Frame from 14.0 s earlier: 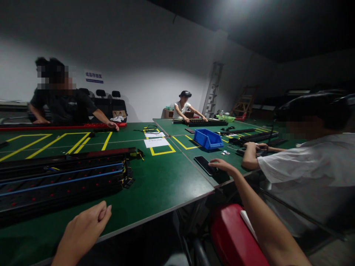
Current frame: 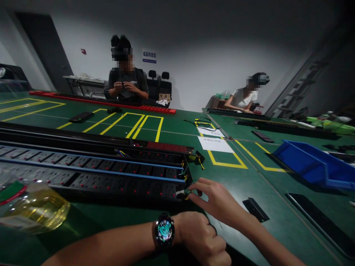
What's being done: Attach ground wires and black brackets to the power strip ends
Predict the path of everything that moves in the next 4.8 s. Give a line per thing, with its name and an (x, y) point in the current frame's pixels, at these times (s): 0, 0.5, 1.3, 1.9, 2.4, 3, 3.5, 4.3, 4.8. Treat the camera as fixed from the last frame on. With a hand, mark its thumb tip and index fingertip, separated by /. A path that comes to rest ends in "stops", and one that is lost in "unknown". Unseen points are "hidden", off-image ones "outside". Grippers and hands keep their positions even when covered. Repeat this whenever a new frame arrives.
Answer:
black bracket with ground wire: (199, 158) (199, 158) (199, 158) (199, 158) (199, 158) (199, 158) (204, 156) (208, 154) (208, 154)
black square bracket: hidden hidden hidden hidden hidden hidden hidden (186, 155) (222, 158)
short yellow-green ground wire: hidden hidden hidden hidden (180, 170) hidden hidden (203, 168) (203, 168)
left hand: (222, 250)/(208, 252) (225, 258)/(205, 250) (224, 254)/(208, 247) (220, 248)/(208, 247) (225, 247)/(210, 245) (219, 245)/(208, 244) (222, 242)/(207, 243) (219, 242)/(206, 242) (215, 240)/(205, 240)
right hand: (192, 193)/(188, 193) (186, 190)/(188, 197) (192, 178)/(186, 172) (221, 179)/(216, 173) (181, 173)/(182, 174) (217, 164)/(216, 163) (208, 155)/(205, 157) (186, 157)/(184, 152) (227, 156)/(224, 153)

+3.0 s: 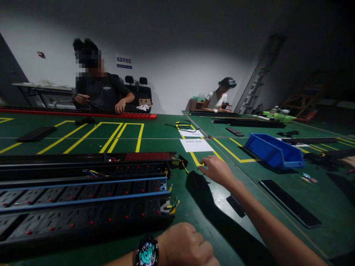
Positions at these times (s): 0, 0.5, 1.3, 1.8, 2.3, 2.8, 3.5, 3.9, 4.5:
black bracket with ground wire: (183, 162) (187, 161) (192, 158) stops
black square bracket: hidden hidden (169, 163) (205, 160) (205, 168) (208, 170) stops
left hand: (211, 258)/(200, 261) (213, 253)/(199, 260) (211, 254)/(198, 258) (207, 252)/(197, 257) (207, 247)/(197, 254) (209, 250)/(197, 254) (209, 247)/(196, 252) (202, 248)/(194, 253) (206, 244)/(197, 249)
right hand: (200, 166)/(199, 165) (191, 159)/(189, 161) (169, 165)/(167, 160) (208, 157)/(205, 155) (208, 164)/(206, 164) (162, 167)/(162, 169) (162, 169)/(162, 169) (181, 162)/(180, 164) (217, 159)/(219, 171)

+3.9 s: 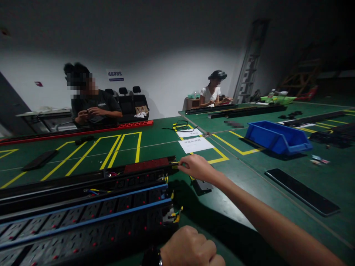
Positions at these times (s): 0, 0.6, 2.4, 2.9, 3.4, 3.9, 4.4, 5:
right hand: (180, 167)/(180, 168) (215, 158)/(219, 170) (199, 213)/(200, 225) (198, 219)/(200, 228) (193, 208)/(193, 215) stops

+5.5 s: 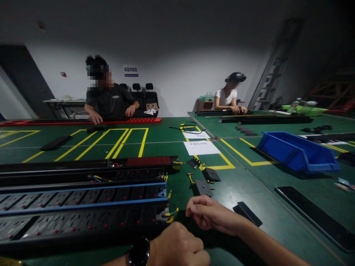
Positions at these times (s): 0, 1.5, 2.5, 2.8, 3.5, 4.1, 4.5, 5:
black bracket with hole: (203, 189) (202, 187) (231, 174) (228, 174) stops
left hand: (206, 259)/(194, 262) (208, 262)/(195, 263) (205, 255)/(195, 263) (207, 259)/(195, 264) (210, 265)/(195, 264) (208, 263)/(195, 263) (211, 262)/(196, 263) (205, 256)/(194, 264)
right hand: (188, 208)/(188, 217) (201, 197)/(195, 175) (227, 177)/(232, 170) (224, 177)/(228, 172) (222, 176)/(224, 169) stops

